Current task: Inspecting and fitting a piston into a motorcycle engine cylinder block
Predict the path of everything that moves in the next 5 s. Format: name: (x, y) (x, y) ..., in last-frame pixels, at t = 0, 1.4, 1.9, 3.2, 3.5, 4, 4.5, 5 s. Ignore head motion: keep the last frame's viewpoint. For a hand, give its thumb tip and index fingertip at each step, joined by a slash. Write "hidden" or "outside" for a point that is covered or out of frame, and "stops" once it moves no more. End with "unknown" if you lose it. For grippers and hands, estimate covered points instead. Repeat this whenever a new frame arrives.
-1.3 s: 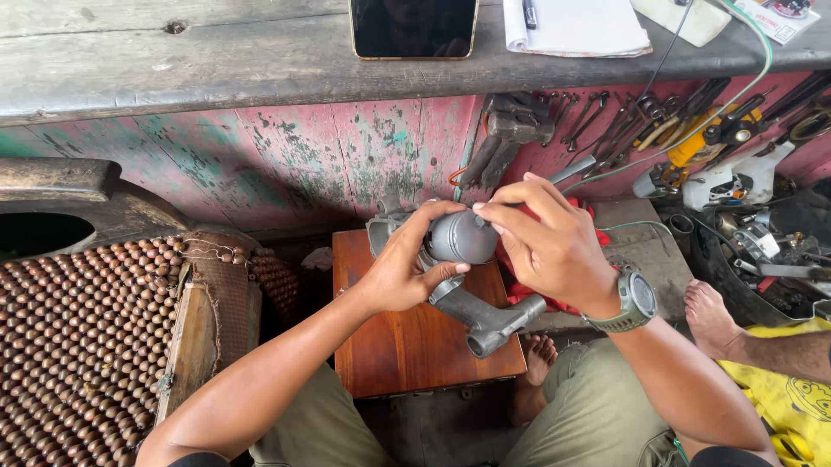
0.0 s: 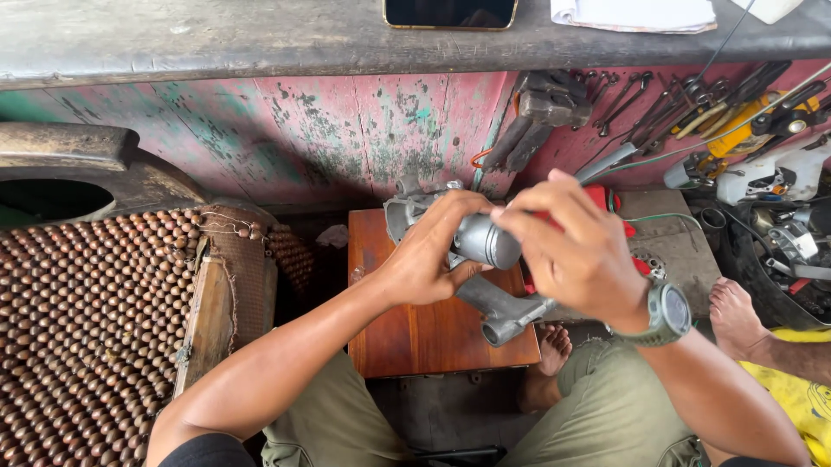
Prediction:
long flat metal file: (588, 171) (613, 143) (595, 156) (562, 178) (563, 180) (562, 177) (550, 189) (565, 174)
left hand: (489, 266)/(495, 209) (484, 255)/(487, 198) (485, 262)/(491, 206) (499, 288)/(503, 209) (500, 283)/(494, 226) stops
right hand: (518, 222)/(501, 225) (542, 184)/(528, 185) (540, 200)/(518, 190) (511, 237)/(493, 229) (506, 243)/(488, 236) (510, 238)/(490, 230) (503, 257)/(477, 249) (509, 226)/(491, 221)

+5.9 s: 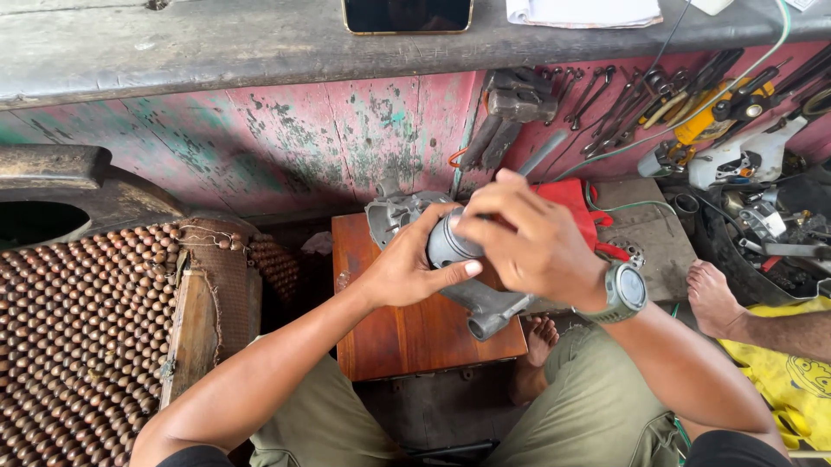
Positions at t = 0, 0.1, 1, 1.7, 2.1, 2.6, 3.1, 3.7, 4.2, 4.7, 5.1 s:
long flat metal file: (527, 169) (531, 169) (528, 168) (529, 169) (535, 165) (523, 176) (535, 168) (541, 158) (524, 178) (543, 161) (537, 170)
right hand: (480, 231)/(461, 222) (480, 223)/(462, 216) (484, 230)/(460, 224) (486, 227)/(460, 218) (487, 218)/(463, 212) (472, 249)/(453, 240) (486, 221)/(467, 214) (496, 211)/(472, 208) (470, 254)/(451, 249) (489, 217)/(466, 214) (482, 231)/(461, 226)

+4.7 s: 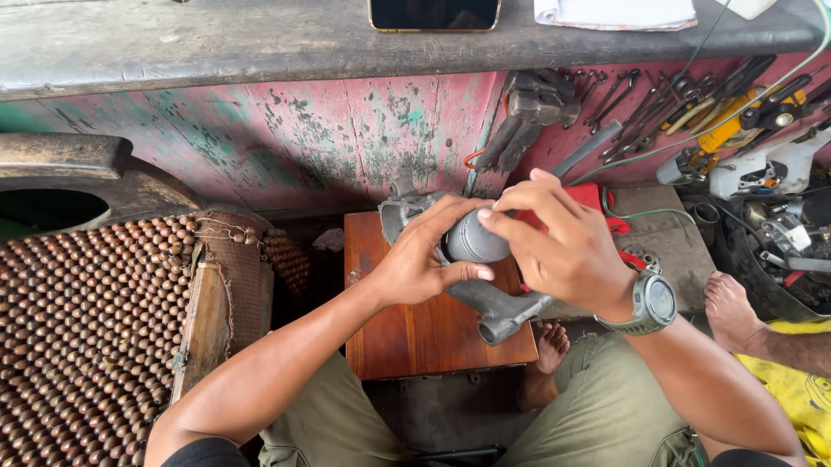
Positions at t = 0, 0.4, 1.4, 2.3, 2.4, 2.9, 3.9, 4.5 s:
grey metal piston: (475, 237) (470, 237) (474, 237) (469, 225) (475, 226) (466, 223) stops
long flat metal file: (567, 165) (562, 174) (562, 169) (547, 184) (563, 171) (549, 182) (553, 180) (563, 171)
left hand: (492, 279)/(491, 206) (490, 279)/(490, 208) (490, 278)/(481, 204) (484, 260)/(480, 198) stops
right hand: (509, 220)/(485, 216) (502, 234)/(481, 228) (505, 213)/(479, 202) (495, 243)/(473, 232) (509, 211)/(492, 209) (489, 242)/(469, 242) (490, 245)/(466, 251) (490, 239)/(474, 240)

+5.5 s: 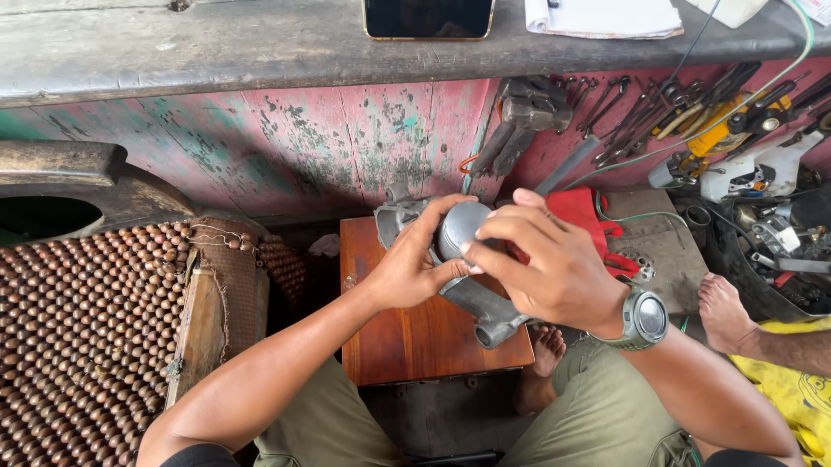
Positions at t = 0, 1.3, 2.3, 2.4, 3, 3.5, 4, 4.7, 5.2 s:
long flat metal file: (549, 183) (552, 185) (553, 182) (570, 172) (576, 169) (558, 182) (552, 189) (539, 191) (553, 183)
right hand: (483, 249)/(467, 251) (488, 252)/(468, 256) (495, 238)/(480, 244) (504, 225)/(492, 228) (510, 219)/(493, 221) (492, 245)/(466, 245) (480, 260)/(467, 257) (475, 264)/(458, 268) (479, 251)/(471, 251)

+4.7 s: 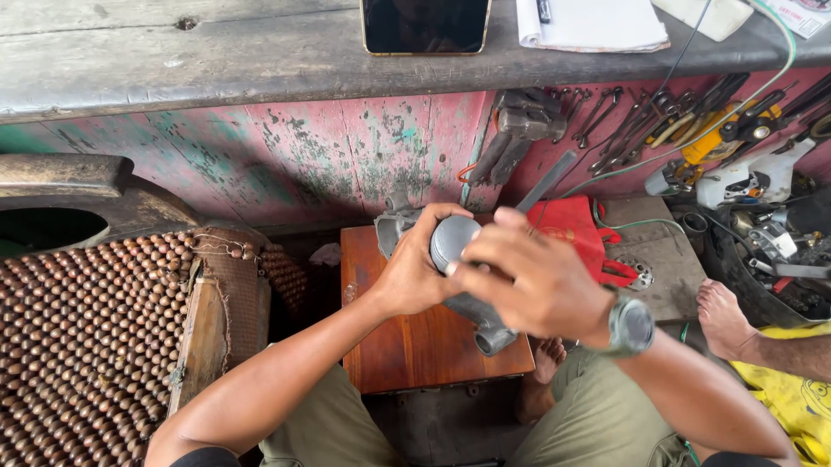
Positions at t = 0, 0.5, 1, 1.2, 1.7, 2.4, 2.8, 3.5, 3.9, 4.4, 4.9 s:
long flat metal file: (532, 197) (546, 189) (555, 179) (536, 196) (546, 192) (553, 186) (540, 199) (546, 193) (568, 174) (539, 195) (566, 175)
left hand: (475, 273)/(467, 215) (478, 275)/(462, 215) (479, 272)/(463, 212) (473, 273)/(464, 215) (471, 264)/(457, 207) (481, 269)/(472, 200) (475, 264)/(462, 196) stops
right hand: (472, 269)/(455, 274) (475, 256)/(468, 256) (490, 234)/(477, 236) (470, 271)/(459, 277) (482, 250)/(471, 256) (475, 246)/(468, 249) (475, 265)/(459, 272) (479, 259)/(466, 263) (497, 223)/(484, 224) (473, 259)/(458, 265) (497, 225)/(483, 225)

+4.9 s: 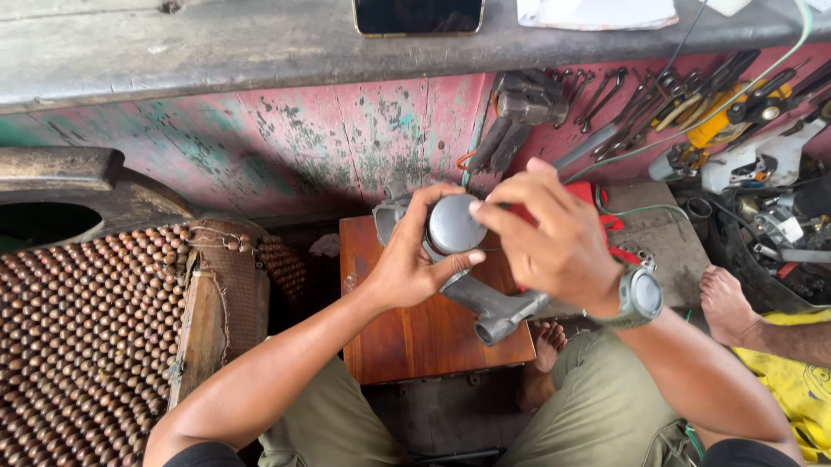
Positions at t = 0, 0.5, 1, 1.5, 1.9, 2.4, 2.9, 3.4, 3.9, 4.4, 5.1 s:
long flat metal file: (565, 161) (541, 178) (557, 164) (541, 180) (541, 177) (589, 144) (535, 186) (581, 147) (538, 186) (568, 159) (558, 169)
right hand: (494, 214)/(479, 214) (469, 242)/(461, 249) (491, 220)/(473, 220) (474, 249)/(457, 257) (467, 248)/(461, 255) (521, 182)/(506, 180) (479, 254)/(463, 260) (521, 181)/(511, 180) (475, 253)/(460, 258) (498, 207)/(490, 209) (473, 240)/(464, 243)

